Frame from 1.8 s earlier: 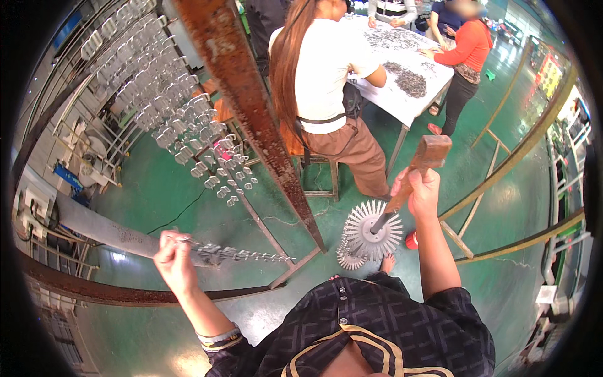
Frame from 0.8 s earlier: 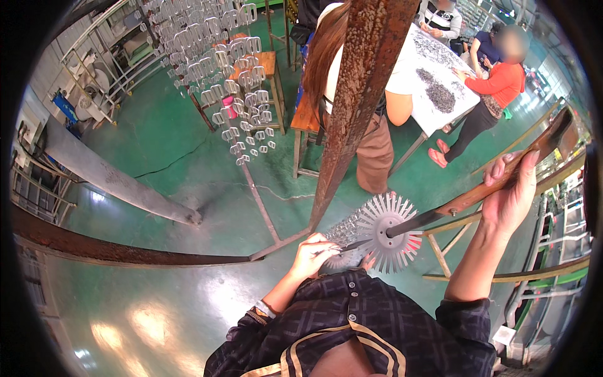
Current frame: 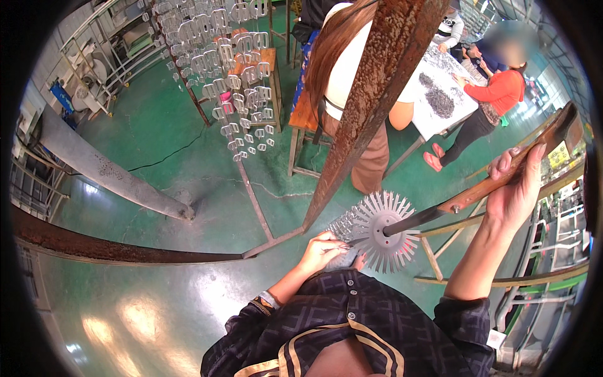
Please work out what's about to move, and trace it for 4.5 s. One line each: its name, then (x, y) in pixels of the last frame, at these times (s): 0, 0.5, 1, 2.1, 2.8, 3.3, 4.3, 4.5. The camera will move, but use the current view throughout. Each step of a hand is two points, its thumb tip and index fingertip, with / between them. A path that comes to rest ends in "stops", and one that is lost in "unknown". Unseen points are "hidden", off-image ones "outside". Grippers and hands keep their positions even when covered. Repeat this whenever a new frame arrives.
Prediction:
plating rack with spoked discs and copper hook handle: (387, 231) (386, 222) (385, 225) (398, 237) (429, 245) (431, 248) (414, 239) (419, 238)
wire string of metal buckles: hidden hidden hidden hidden hidden hidden (234, 199) (278, 232)
left hand: (343, 252)/(346, 245) (340, 246)/(341, 237) (347, 247)/(349, 241) outside unknown
right hand: (542, 151)/(522, 149) (542, 144)/(524, 141) (537, 139)/(519, 138) (527, 141)/(510, 143) (521, 148)/(505, 154) (524, 154)/(507, 158) (529, 144)/(514, 141) (535, 139)/(518, 136)

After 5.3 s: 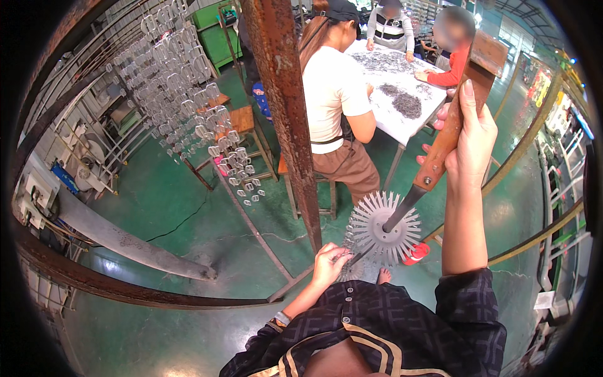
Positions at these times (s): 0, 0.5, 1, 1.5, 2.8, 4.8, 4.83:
plating rack with spoked discs and copper hook handle: (386, 228) (387, 231) (386, 231) (382, 231) (375, 244) stops
wire string of metal buckles: hidden hidden hidden hidden (207, 106) (195, 133) (195, 139)
left hand: (350, 257)/(347, 252) (350, 258)/(347, 253) (358, 262)/(356, 257) (360, 263)/(356, 258) (167, 11)/(159, 12) (145, 48)/(143, 49) (145, 54)/(143, 55)
right hand: (467, 85)/(451, 90) (469, 86)/(454, 89) (468, 90)/(453, 91) (460, 91)/(446, 96) (420, 154)/(411, 157) (412, 171)/(404, 171) (412, 171)/(404, 172)

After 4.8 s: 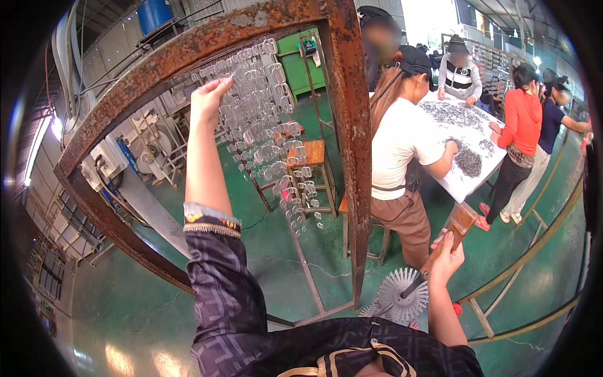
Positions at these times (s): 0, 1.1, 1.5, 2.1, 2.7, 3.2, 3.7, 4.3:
plating rack with spoked discs and copper hook handle: (404, 295) (390, 284) (390, 281) stops
wire string of metal buckles: (267, 165) (333, 295) (361, 302) (372, 297) (371, 298) (370, 294) (369, 290) (372, 300)
left hand: (230, 80)/(229, 80) (328, 287)/(329, 283) (357, 303)/(358, 300) (372, 304)/(373, 301) (370, 305)/(370, 303) (368, 303)/(370, 300) (374, 306)/(374, 302) (370, 306)/(370, 300)
right hand: (452, 232)/(445, 231) (453, 228)/(444, 225) (477, 215)/(466, 211) (489, 200)/(473, 195) (486, 194)/(472, 188) (482, 187)/(467, 184) (483, 189)/(469, 185) (486, 190)/(472, 186)

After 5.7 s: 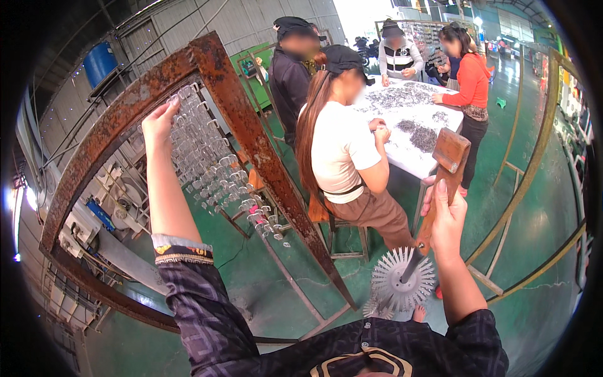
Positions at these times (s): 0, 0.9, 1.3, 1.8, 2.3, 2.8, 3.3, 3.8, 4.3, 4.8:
plating rack with spoked discs and copper hook handle: (404, 280) (391, 276) (378, 280) (373, 278) (370, 290) (372, 342) outside outside outside (104, 349)
wire string of metal buckles: (228, 184) (306, 301) (358, 305) (372, 306) hidden hidden hidden hidden hidden hidden
left hand: (178, 101)/(174, 103) (292, 283)/(290, 280) (355, 308)/(355, 303) (373, 304)/(371, 299) (327, 330)/(324, 324) outside outside unknown
right hand: (442, 181)/(427, 182) (452, 162)/(435, 169) (448, 160)/(430, 165) (444, 151)/(429, 154) (445, 157)/(431, 161) (445, 195)/(432, 206) (343, 376)/(343, 368) outside (94, 360)/(101, 361) (83, 309)/(88, 311)

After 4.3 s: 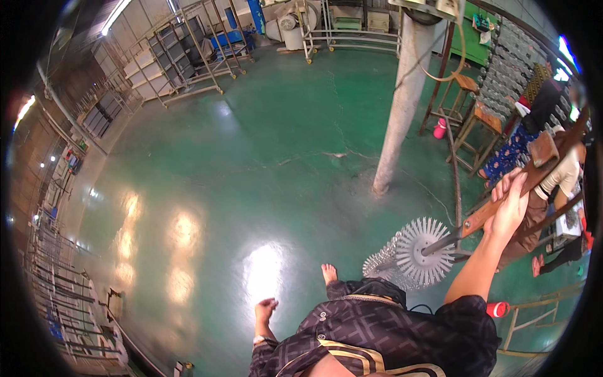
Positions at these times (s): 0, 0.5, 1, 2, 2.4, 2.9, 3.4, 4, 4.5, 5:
plating rack with spoked discs and copper hook handle: (425, 252) (329, 124) (306, 71) (355, 42) (373, 41) (388, 47) (398, 53) (398, 54) (404, 56) (407, 56)
left hand: (277, 303)/(274, 300) (248, 282)/(248, 282) (230, 161)/(230, 162) (296, 80)/(295, 82) (364, 51)/(365, 51) (402, 56)/(405, 57) (424, 62)/(427, 63) (441, 52)/(444, 54) (492, 26)/(495, 27) (508, 20)/(511, 19)
right hand: (524, 173)/(511, 175) (386, 66)/(382, 73) (347, 32)/(346, 39) (383, 24)/(383, 29) (394, 25)/(395, 30) (405, 35)/(406, 39) (400, 37)/(401, 41) (394, 44)/(395, 47) (389, 42)/(391, 46) (387, 39)/(389, 44)

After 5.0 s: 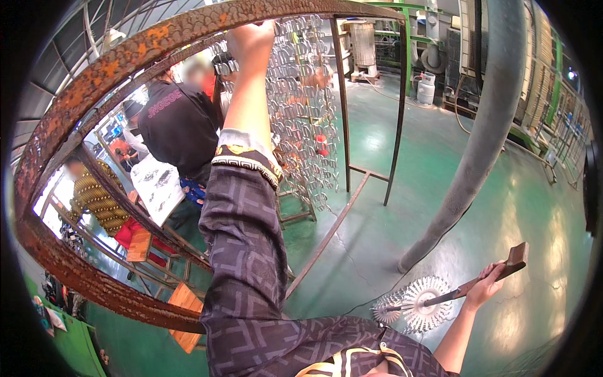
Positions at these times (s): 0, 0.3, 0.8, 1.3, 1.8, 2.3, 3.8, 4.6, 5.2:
plating rack with spoked discs and copper hook handle: (427, 303) (426, 302) (427, 301) (426, 296) (423, 291) (424, 287) (424, 303) (426, 302) (427, 297)
wire string of metal buckles: hidden (285, 132) (289, 135) (357, 238) (400, 289) (404, 298) hidden hidden hidden
wire string of metal buckles: hidden hidden hidden hidden hidden hidden (283, 123) (286, 141) (356, 254)
left hand: (269, 19)/(257, 15) (262, 7)/(254, 3) (274, 32)/(271, 30) (352, 212)/(353, 211) (390, 292)/(392, 291) (397, 301)/(399, 299) (264, 23)/(252, 22) (271, 51)/(267, 49) (347, 229)/(348, 226)
right hand: (503, 264)/(495, 266) (505, 267)/(498, 268) (506, 269)/(500, 268) (509, 266)/(500, 267) (511, 270)/(502, 269) (511, 273)/(502, 273) (504, 270)/(497, 268) stops

